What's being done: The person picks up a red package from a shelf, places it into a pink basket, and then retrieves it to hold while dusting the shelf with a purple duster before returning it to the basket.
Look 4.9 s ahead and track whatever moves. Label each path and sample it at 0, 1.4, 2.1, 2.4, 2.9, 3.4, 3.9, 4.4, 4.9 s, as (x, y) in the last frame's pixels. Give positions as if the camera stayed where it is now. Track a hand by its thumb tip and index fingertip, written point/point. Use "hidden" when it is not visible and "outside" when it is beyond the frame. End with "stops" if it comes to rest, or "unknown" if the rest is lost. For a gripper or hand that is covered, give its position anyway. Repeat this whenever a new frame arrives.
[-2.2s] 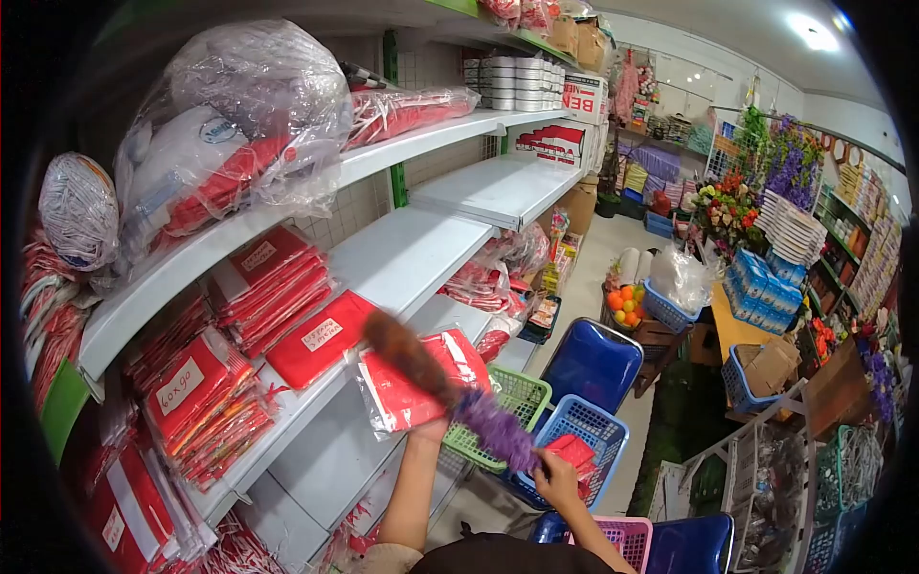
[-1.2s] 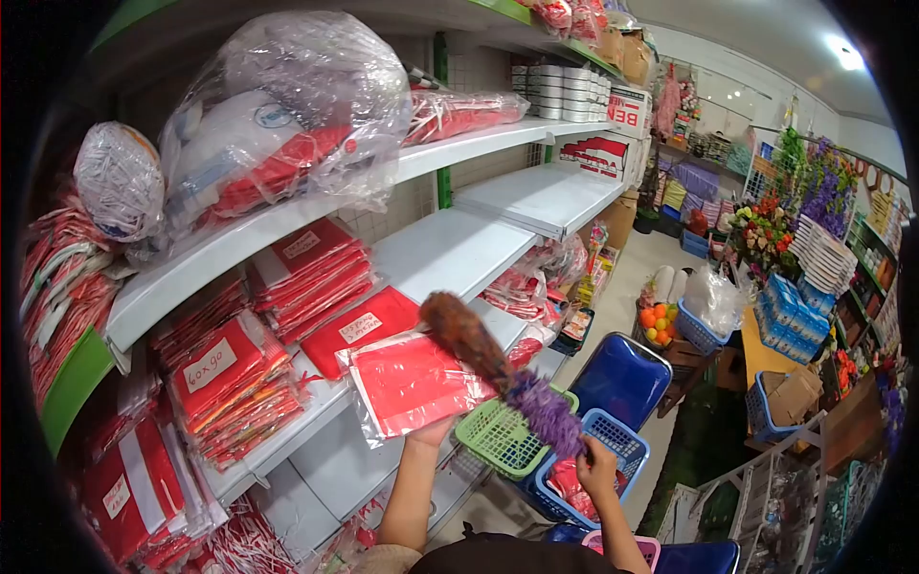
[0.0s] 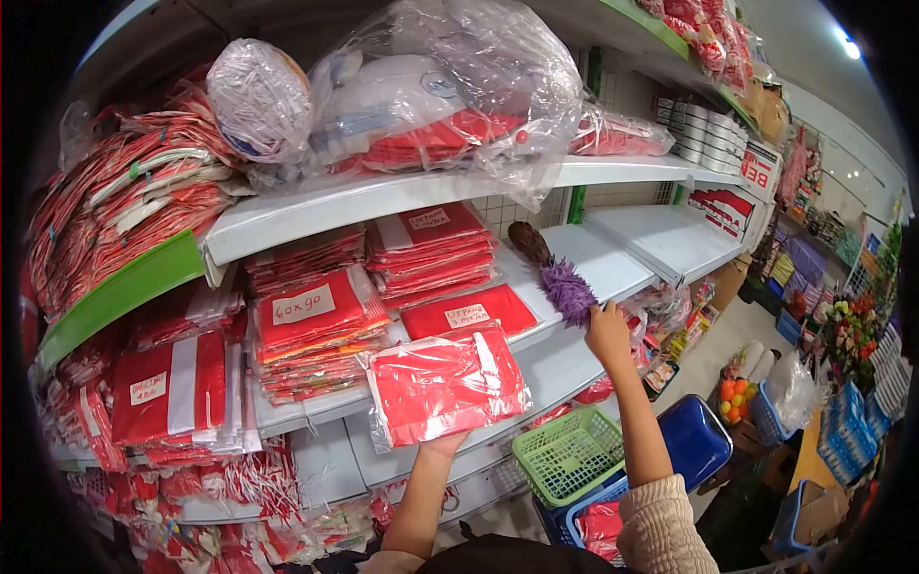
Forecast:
red flag package with label: (445, 385) (459, 317) (467, 314) stops
left hand: (420, 387)/(452, 369) (473, 348)/(464, 322) (485, 349)/(478, 333) (537, 391)/(542, 384) (567, 480)/(577, 476) outside outside outside outside
right hand: (589, 325)/(593, 305) (511, 313)/(513, 295) (540, 330)/(543, 311) (555, 375)/(556, 360) (573, 493)/(581, 483) outside outside outside outside

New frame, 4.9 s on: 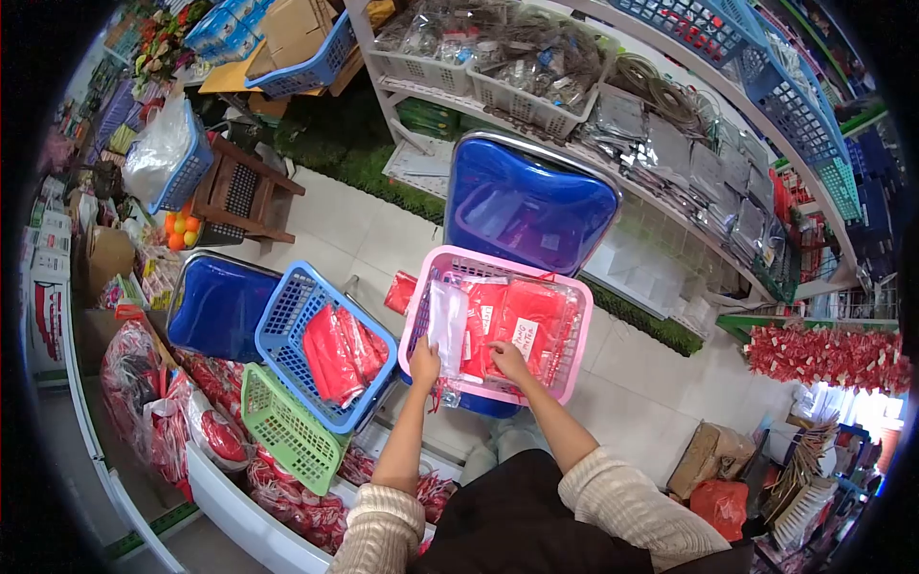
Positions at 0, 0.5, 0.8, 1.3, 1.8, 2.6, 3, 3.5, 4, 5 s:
purple and brown feather duster: outside outside outside outside outside outside outside (201, 567) (238, 505) (213, 541)
red flag package with label and white edge: (528, 330) (525, 327) (512, 337) (363, 392) (240, 535) outside outside outside outside outside
left hand: (436, 346)/(427, 337) (462, 367)/(436, 343) (484, 372)/(492, 367) (334, 485)/(325, 443) outside outside outside outside outside outside
right hand: (489, 353)/(487, 345) (514, 351)/(506, 338) (518, 367)/(509, 340) outside/(441, 479) outside outside outside outside/(217, 564) (275, 526)/(264, 500) (316, 554)/(317, 545)

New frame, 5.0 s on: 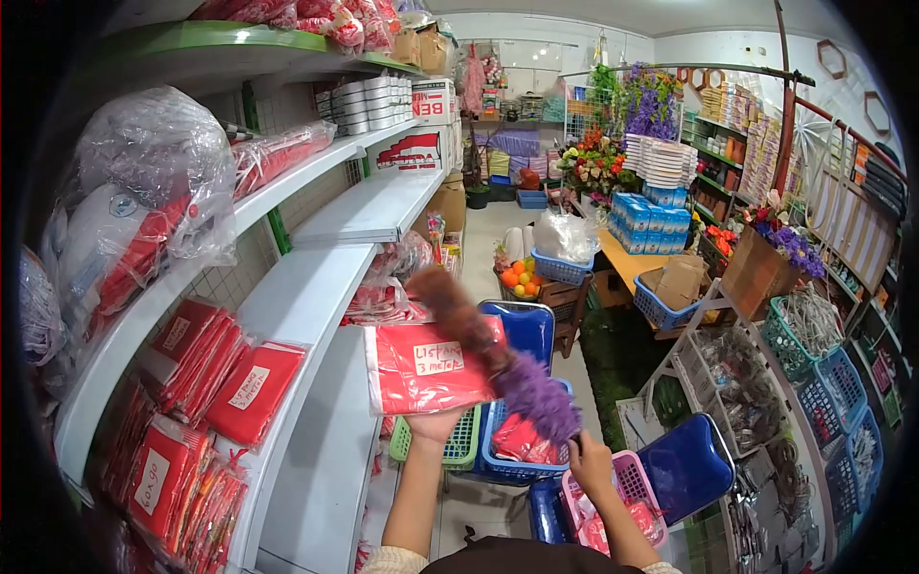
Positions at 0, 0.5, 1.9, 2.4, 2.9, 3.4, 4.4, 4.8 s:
purple and brown feather duster: (513, 376) (511, 377) (304, 318) (305, 317) (305, 317) (305, 317) (305, 317) (297, 316)
red flag package with label and white edge: (434, 364) (430, 369) hidden (317, 436) (428, 381) (507, 371) (338, 444) (317, 454)
right hand: (566, 444)/(576, 442) (563, 442)/(571, 442) (354, 337)/(357, 332) (381, 361)/(384, 338) (489, 393)/(488, 386) (522, 404)/(531, 382) (355, 513)/(324, 470) (336, 340)/(331, 318)

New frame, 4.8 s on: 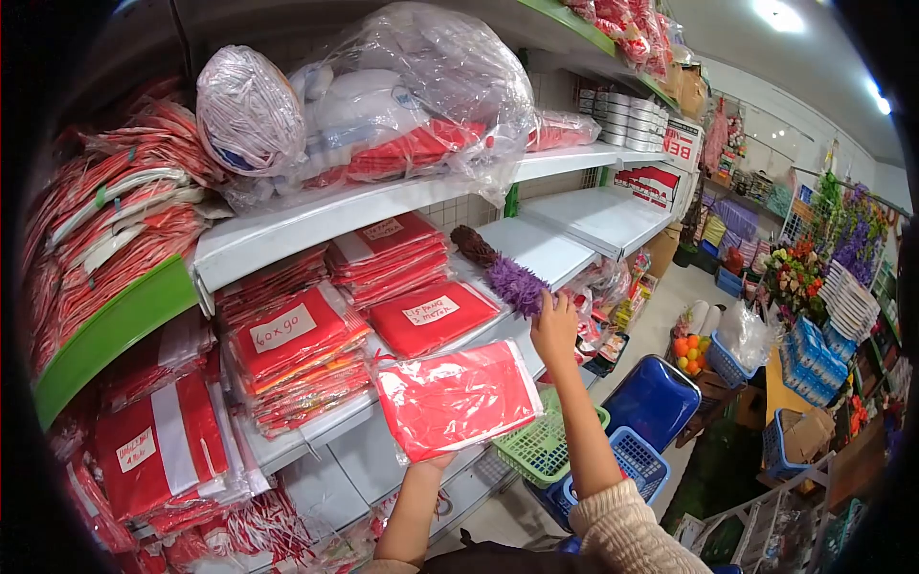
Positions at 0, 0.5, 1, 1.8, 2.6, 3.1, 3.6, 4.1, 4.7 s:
purple and brown feather duster: (507, 277) (545, 324) (660, 393) (656, 425) (654, 400) (540, 312) (509, 272) stops
red flag package with label and white edge: (457, 399) (490, 390) (539, 388) (587, 385) (547, 370) (455, 365) (450, 368) (526, 351) (532, 320)
left hand: (430, 408)/(445, 392) (449, 390)/(477, 377) (512, 387)/(534, 377) (571, 378)/(602, 374) (521, 366)/(552, 357) (420, 369)/(449, 351) (414, 375)/(439, 357) (536, 358)/(535, 338) (519, 356)/(477, 322)
right hand: (538, 317)/(545, 297) (565, 399)/(571, 398) (638, 471)/(636, 473) (659, 506)/(668, 504) (674, 472)/(683, 465) (592, 372)/(596, 358) (549, 319)/(554, 305) (550, 375)/(548, 340) (583, 321)/(591, 304)

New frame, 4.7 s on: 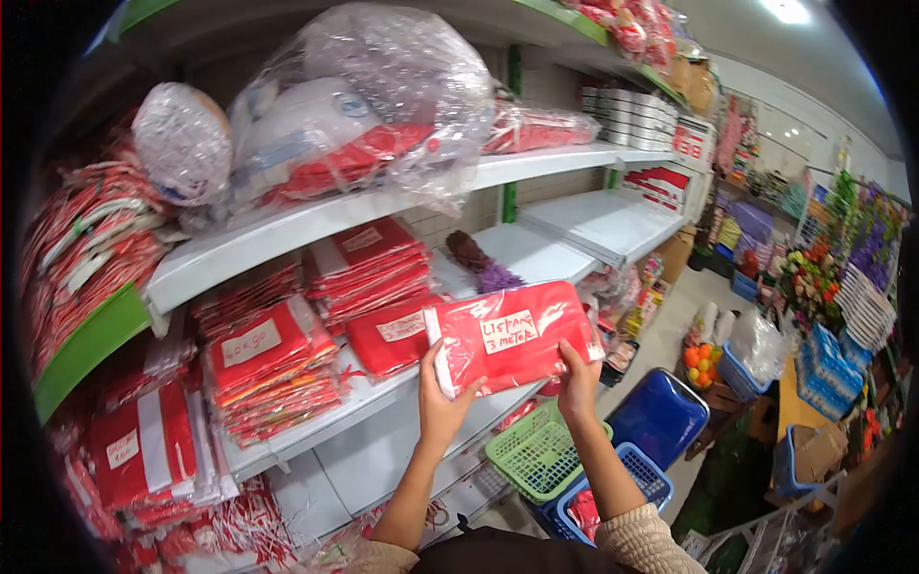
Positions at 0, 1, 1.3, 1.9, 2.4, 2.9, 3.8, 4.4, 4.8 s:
red flag package with label and white edge: (513, 337) (407, 327) stops
red flag package in loose clear wrap with large label: hidden hidden hidden outside outside outside outside outside (682, 573)
left hand: (487, 380)/(442, 342) (404, 363)/(360, 341) (404, 366)/(379, 344) (557, 434)/(561, 429) (643, 543)/(648, 540) outside outside outside (660, 555)/(671, 543)
right hand: (562, 342)/(575, 322) (459, 314)/(460, 311) (464, 343)/(476, 314) (562, 461)/(578, 439) outside/(641, 569) outside outside outside outside

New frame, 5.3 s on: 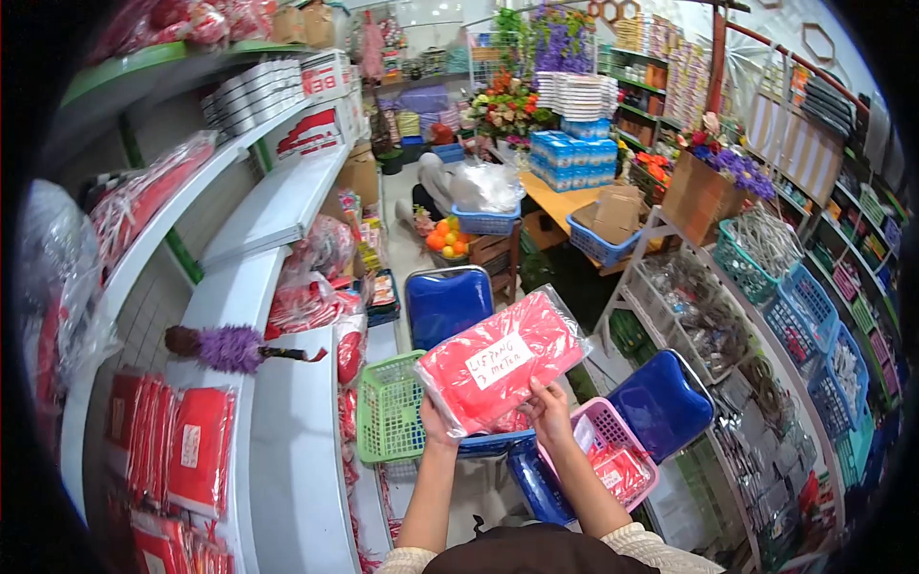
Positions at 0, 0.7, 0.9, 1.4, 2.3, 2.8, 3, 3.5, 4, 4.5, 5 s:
purple and brown feather duster: (227, 347) (227, 347) (227, 347) (217, 346) (334, 384) (374, 376) (370, 444) (372, 445) (299, 346) (210, 352) (213, 360)
red flag package in loose clear wrap with large label: (501, 360) (301, 454) (247, 494) (225, 495) (277, 421) (287, 422) (294, 411) (298, 403) (258, 458) (256, 508) (272, 490)
left hand: (424, 382)/(449, 362) (270, 492)/(281, 459) (237, 527)/(235, 493) (230, 540)/(220, 508) (267, 453)/(275, 411) (278, 442)/(288, 413) (288, 460)/(292, 444) (292, 458)/(302, 451) (249, 495)/(248, 450) (254, 542)/(245, 501) (269, 524)/(262, 485)
right hand: (536, 380)/(529, 377) (385, 436)/(368, 446) (339, 408)/(337, 411) (276, 364)/(264, 339) (448, 404)/(443, 391) (474, 400)/(469, 389) (478, 421)/(470, 412) (476, 421)/(466, 413) (399, 367)/(390, 354) (277, 343)/(262, 338) (335, 419)/(311, 420)

